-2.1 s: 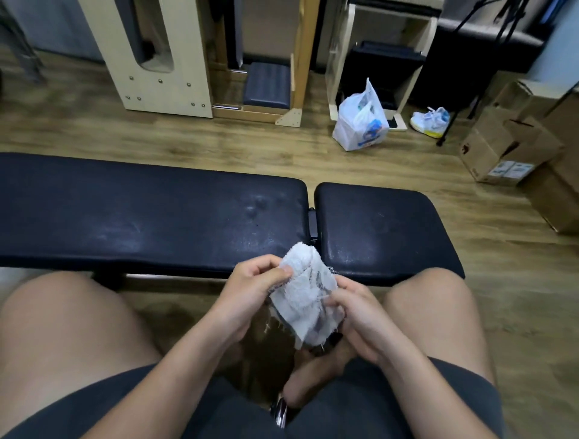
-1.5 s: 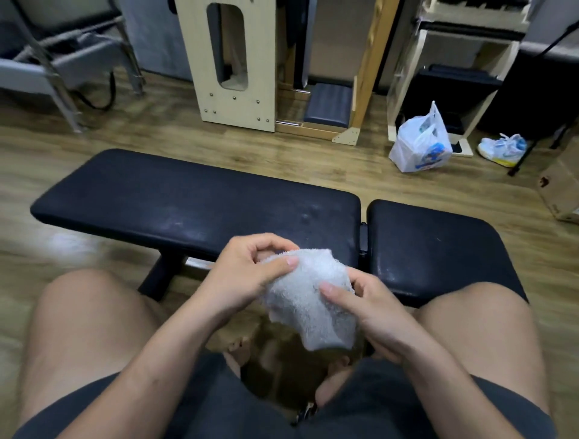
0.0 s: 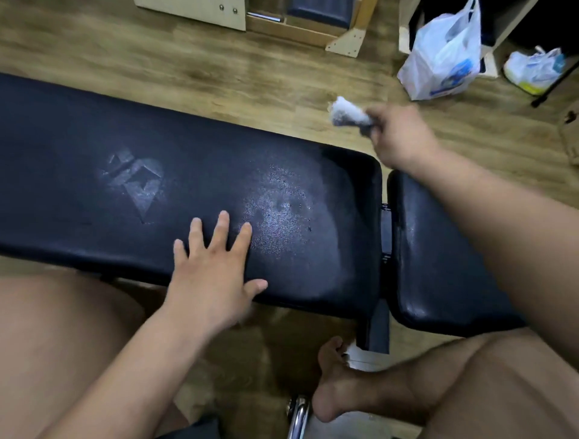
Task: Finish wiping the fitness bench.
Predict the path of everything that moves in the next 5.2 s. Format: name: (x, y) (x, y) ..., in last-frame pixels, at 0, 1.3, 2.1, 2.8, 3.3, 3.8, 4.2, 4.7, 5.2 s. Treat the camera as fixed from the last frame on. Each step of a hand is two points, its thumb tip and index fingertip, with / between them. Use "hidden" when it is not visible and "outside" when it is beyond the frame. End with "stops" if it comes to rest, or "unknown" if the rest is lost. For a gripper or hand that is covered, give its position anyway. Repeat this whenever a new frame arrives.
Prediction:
small white towel: (350, 115) (306, 182) (299, 360) (274, 134) (156, 373) (263, 103) (218, 171) (156, 228) (173, 138)
left hand: (267, 277)/(245, 218) (213, 270)/(187, 196) (187, 293)/(169, 232) (157, 254)/(144, 203) (137, 270)/(140, 208) (131, 278)/(136, 214) (131, 275)/(139, 215) (100, 270)/(98, 212) (71, 246)/(57, 195)
right hand: (382, 130)/(363, 123) (320, 215)/(307, 198) (300, 336)/(288, 334) (275, 145)/(280, 137) (167, 357)/(176, 360) (263, 100)/(261, 91) (225, 179)/(231, 179) (155, 186)/(149, 195) (182, 150)/(189, 151)

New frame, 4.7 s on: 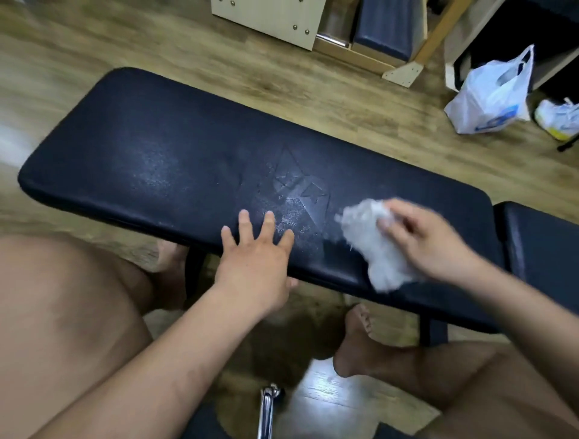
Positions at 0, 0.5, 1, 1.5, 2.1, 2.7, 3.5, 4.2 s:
small white towel: (375, 241) (334, 158) (307, 291) (289, 151) (291, 228) (234, 221) (270, 124) (317, 148)
left hand: (295, 270)/(287, 218) (269, 247)/(250, 199) (266, 255)/(252, 206) (250, 253)/(241, 212) (233, 241)/(207, 195) (191, 219)/(196, 190) (142, 227)/(141, 182) (123, 251)/(125, 193)
right hand: (379, 206)/(371, 213) (340, 170)/(349, 172) (312, 253)/(310, 255) (287, 153)/(296, 162) (296, 215)/(282, 208) (236, 231)/(238, 229) (277, 134)/(287, 136) (314, 115)/(319, 134)

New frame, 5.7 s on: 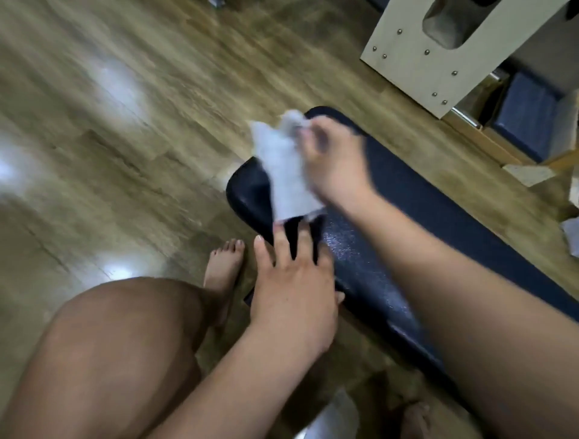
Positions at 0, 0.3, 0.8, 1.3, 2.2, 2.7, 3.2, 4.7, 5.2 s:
small white towel: (287, 167) (464, 215) (266, 148) (453, 237) (411, 427) (510, 285) (308, 326) (538, 388) (505, 326)
left hand: (336, 282)/(322, 227) (319, 277)/(305, 225) (317, 272)/(288, 242) (355, 273)/(330, 220) (338, 252)/(329, 220) (326, 256)/(319, 216) (352, 217)/(324, 192) (456, 310)/(419, 275) (352, 293)/(333, 254)
right hand: (302, 131)/(298, 146) (457, 166)/(459, 198) (283, 121)/(289, 144) (453, 184)/(454, 201) (386, 389)/(382, 400) (491, 245)/(486, 259) (316, 266)/(306, 265) (546, 403)/(535, 380) (501, 328)/(494, 331)

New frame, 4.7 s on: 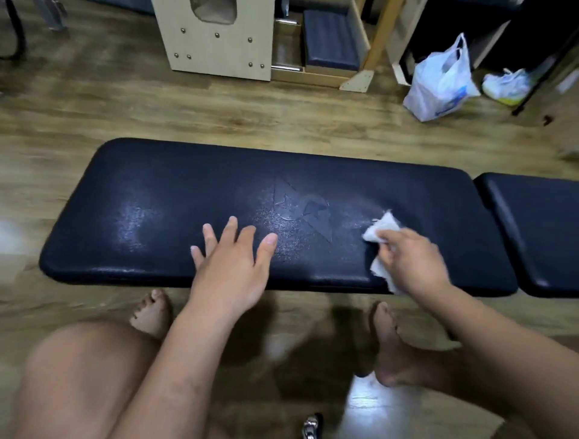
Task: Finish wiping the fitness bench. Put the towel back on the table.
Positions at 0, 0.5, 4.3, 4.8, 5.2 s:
small white towel: (383, 243) (332, 218) (491, 271) (409, 367) (386, 388)
left hand: (266, 236)/(249, 225) (190, 278)/(174, 256) (280, 251)/(268, 221) (393, 320)/(367, 332) (375, 367)/(387, 369)
right hand: (389, 249)/(381, 238) (328, 221)/(332, 226) (483, 278)/(509, 269) (420, 335)/(412, 336) (404, 380)/(407, 368)

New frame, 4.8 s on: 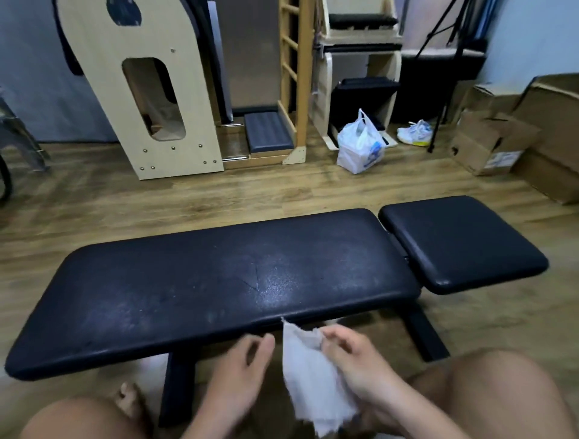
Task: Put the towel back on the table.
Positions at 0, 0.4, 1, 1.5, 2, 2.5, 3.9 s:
small white towel: (314, 376) (292, 397) (299, 401) (310, 437) (393, 419) (566, 434) hidden
left hand: (279, 334)/(278, 354) (283, 381)/(295, 381) (292, 403)/(286, 388) (277, 401)/(293, 400) (355, 418)/(319, 386) (530, 323)/(543, 306) unknown
right hand: (320, 346)/(312, 348) (304, 385)/(303, 373) (316, 385)/(303, 396) (339, 384)/(310, 371) (439, 374)/(421, 359) outside unknown

